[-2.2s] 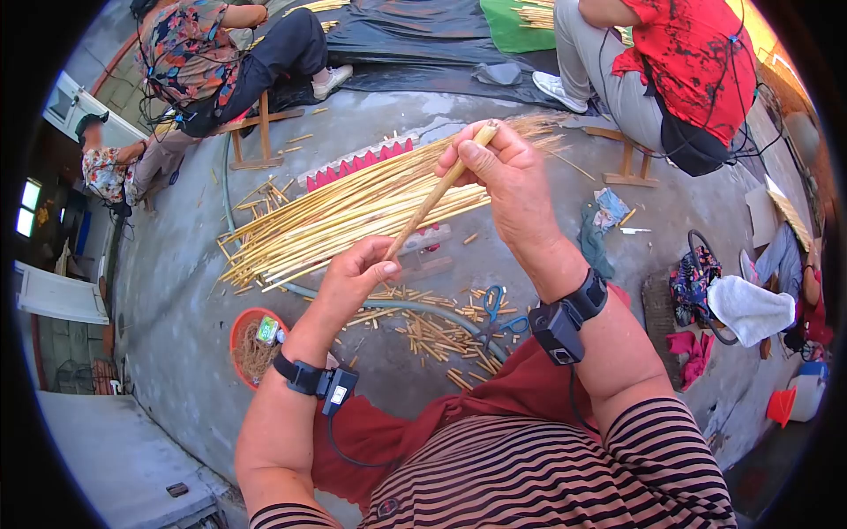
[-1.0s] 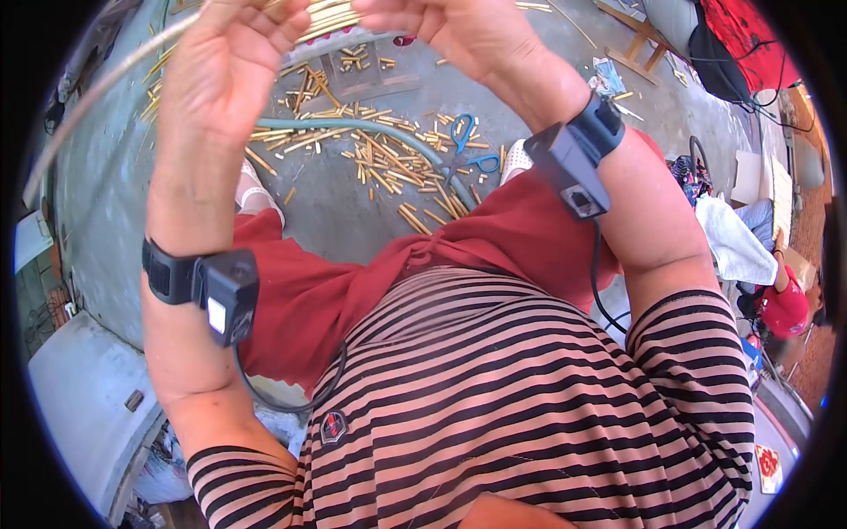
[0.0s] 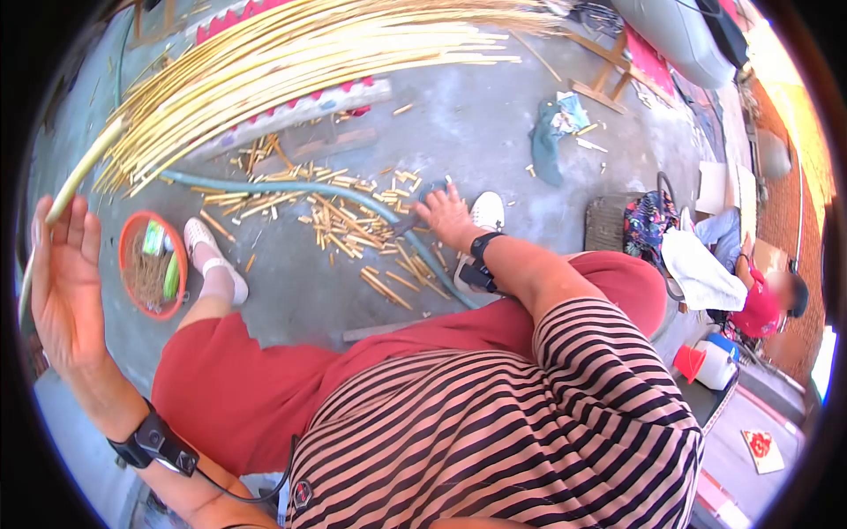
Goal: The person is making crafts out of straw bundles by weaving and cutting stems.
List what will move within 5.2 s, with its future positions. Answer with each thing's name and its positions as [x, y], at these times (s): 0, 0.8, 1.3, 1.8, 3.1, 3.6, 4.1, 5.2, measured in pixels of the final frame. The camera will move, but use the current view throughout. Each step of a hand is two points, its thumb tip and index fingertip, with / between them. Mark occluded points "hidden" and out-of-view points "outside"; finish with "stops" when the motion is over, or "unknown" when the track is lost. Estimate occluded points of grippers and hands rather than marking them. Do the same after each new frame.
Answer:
blue-handled scissors: [421, 212] [323, 245] [297, 77] [97, 179] [148, 153] [144, 180] [192, 102] [210, 166]
right hand: [436, 218]/[420, 205] [362, 276]/[319, 228] [255, 268]/[279, 58] [125, 464]/[94, 179] [176, 263]/[112, 118] [198, 272]/[101, 144] [158, 259]/[139, 122] [250, 269]/[204, 126]

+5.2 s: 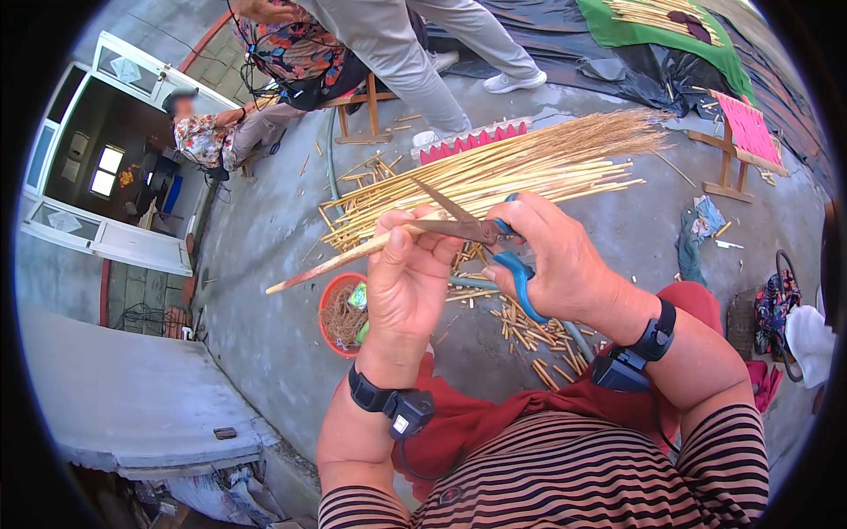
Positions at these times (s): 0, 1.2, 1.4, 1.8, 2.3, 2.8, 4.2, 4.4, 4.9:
thick tapered straw stalk: [351, 255] [380, 250] [377, 251] [386, 249] [379, 237] [368, 241] [468, 177] [526, 219] [527, 250]
blue-handled scissors: [490, 234] [499, 251] [498, 251] [531, 205] [504, 203] [468, 243] [527, 174] [544, 162] [531, 195]
left hand: [394, 234]/[401, 216] [401, 243]/[417, 235] [390, 245]/[412, 235] [409, 242]/[441, 235] [407, 229]/[419, 216] [378, 241]/[391, 225] [522, 322]/[520, 318] [547, 353]/[545, 349] [486, 248]/[487, 232]
right hand: [498, 271]/[498, 220] [524, 266]/[513, 238] [518, 263]/[509, 233] [489, 262]/[493, 204] [487, 257]/[492, 204] [481, 272]/[479, 229] [494, 207]/[502, 177] [515, 185]/[521, 165] [498, 233]/[500, 201]

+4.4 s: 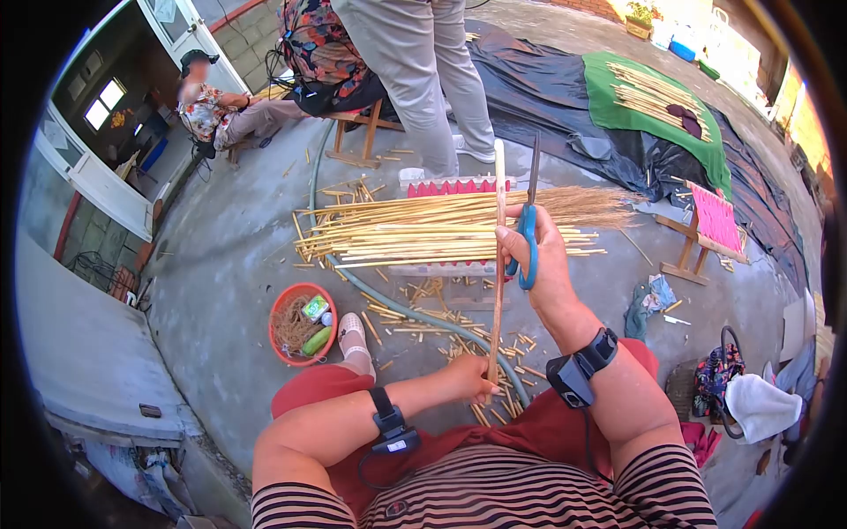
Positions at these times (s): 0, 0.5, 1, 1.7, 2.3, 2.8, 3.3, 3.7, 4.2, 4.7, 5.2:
thick tapered straw stalk: [500, 262] [502, 283] [466, 273] [431, 257] [442, 268] [430, 310] [440, 296] [454, 266] [442, 304] [442, 281] [454, 271]
blue-handled scissors: [529, 216] [515, 239] [488, 269] [496, 317] [515, 312] [529, 296] [510, 315] [517, 312] [532, 286] [519, 277] [525, 273]
left hand: [495, 387]/[493, 383] [465, 277]/[467, 265] [450, 255]/[451, 236] [437, 256]/[440, 232] [447, 271]/[457, 254] [445, 265]/[466, 250] [452, 263]/[463, 240] [461, 266]/[468, 243] [457, 254]/[470, 232] [444, 261]/[446, 236] [454, 263]/[460, 246]
right hand: [502, 229]/[509, 215] [482, 264]/[488, 239] [461, 302]/[473, 261] [493, 358]/[486, 349] [518, 351]/[508, 348] [521, 340]/[513, 329] [528, 343]/[503, 356] [539, 332]/[514, 354] [502, 332]/[512, 303] [527, 304]/[529, 274] [547, 284]/[540, 269]

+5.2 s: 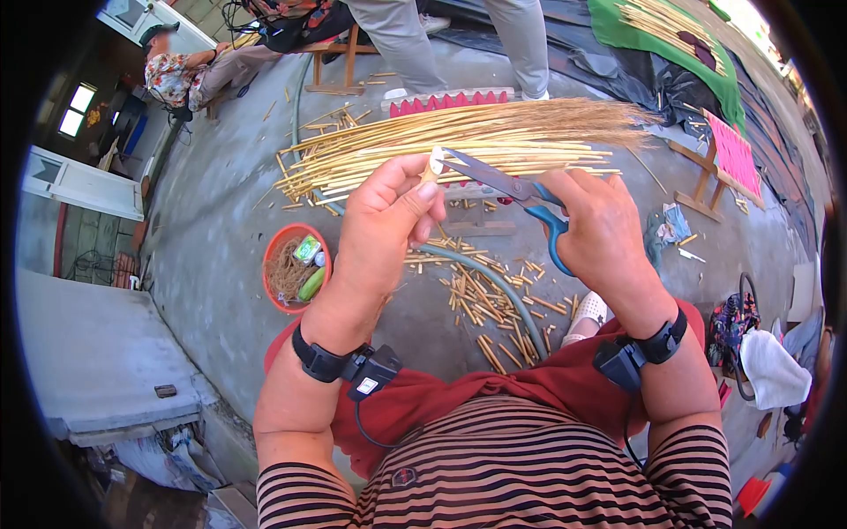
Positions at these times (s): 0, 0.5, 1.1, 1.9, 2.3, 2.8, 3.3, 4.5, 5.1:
thick tapered straw stalk: [434, 196] [436, 216] [367, 252] [389, 235] [399, 245] [400, 250] [400, 254] [428, 242] [420, 254]
blue-handled scissors: [529, 194] [539, 226] [494, 303] hidden hidden hidden hidden [447, 301] [447, 301]
left hand: [433, 185]/[441, 163] [444, 207]/[465, 187] [344, 156]/[362, 157] [333, 163]/[356, 152] [356, 170]/[375, 171] [352, 163]/[384, 161] [352, 168]/[386, 175] [376, 182]/[425, 181] [373, 205]/[405, 217]
right hand: [559, 209]/[550, 190] [557, 247]/[560, 223] [506, 314]/[500, 307] [406, 278]/[399, 282] [410, 284]/[405, 281] [412, 296]/[406, 294] [415, 304]/[409, 302] [438, 278]/[437, 276] [430, 277]/[435, 272]

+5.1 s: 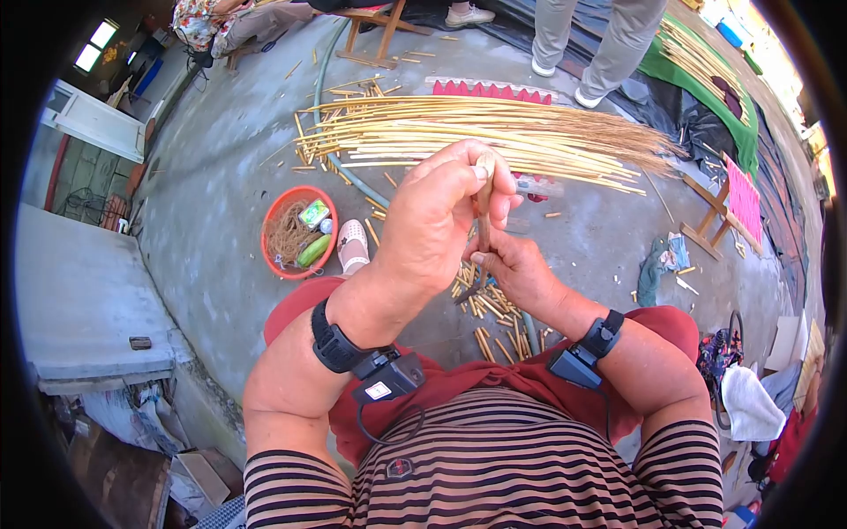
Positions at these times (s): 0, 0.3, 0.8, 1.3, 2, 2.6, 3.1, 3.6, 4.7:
thick tapered straw stalk: [484, 230] [483, 232] [488, 234] [464, 226] [432, 231] [415, 226] [410, 226] [415, 231] [510, 177]
left hand: [476, 166]/[503, 187] [483, 151]/[521, 190] [490, 175]/[514, 189] [438, 126]/[486, 171] [414, 158]/[431, 185] [395, 161]/[419, 177] [375, 147]/[417, 172] [390, 153]/[417, 182] [446, 151]/[458, 139]
right hand: [473, 258]/[479, 254] [470, 266]/[470, 258] [475, 259]/[469, 253] [457, 264]/[451, 262] [433, 265]/[430, 265] [416, 263]/[415, 260] [418, 265]/[413, 264] [421, 272]/[416, 269] [509, 197]/[507, 185]

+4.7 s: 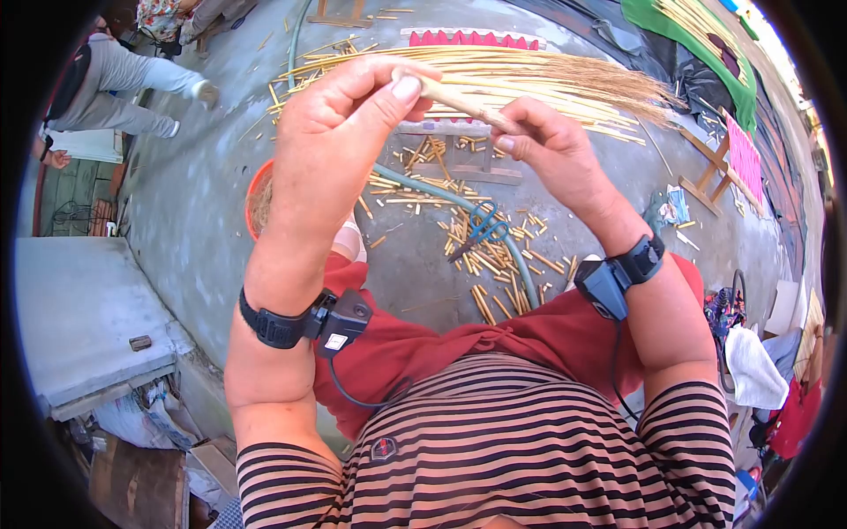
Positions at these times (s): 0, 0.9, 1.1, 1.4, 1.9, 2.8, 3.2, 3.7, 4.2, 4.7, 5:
thick tapered straw stalk: [496, 119] [611, 79] [613, 79] [608, 77] [607, 74] [605, 78] [594, 77] [608, 77] [596, 82] stops
left hand: [414, 89]/[429, 77] [564, 146]/[579, 152] [562, 142]/[577, 154] [549, 156]/[559, 162] [552, 151]/[569, 159] [548, 171]/[567, 170] [537, 159]/[544, 173] [517, 162]/[527, 179] [534, 148]/[547, 164] [523, 162]/[535, 183] [523, 185]/[539, 191]
right hand: [498, 143]/[494, 130] [598, 73]/[582, 80] [600, 77]/[584, 84] [590, 81]/[578, 89] [596, 78]/[578, 82] [591, 84]/[576, 89] [581, 85]/[563, 93] [608, 79]/[584, 80] [588, 84]/[565, 85] [585, 89]/[560, 91] [592, 92]/[570, 98]

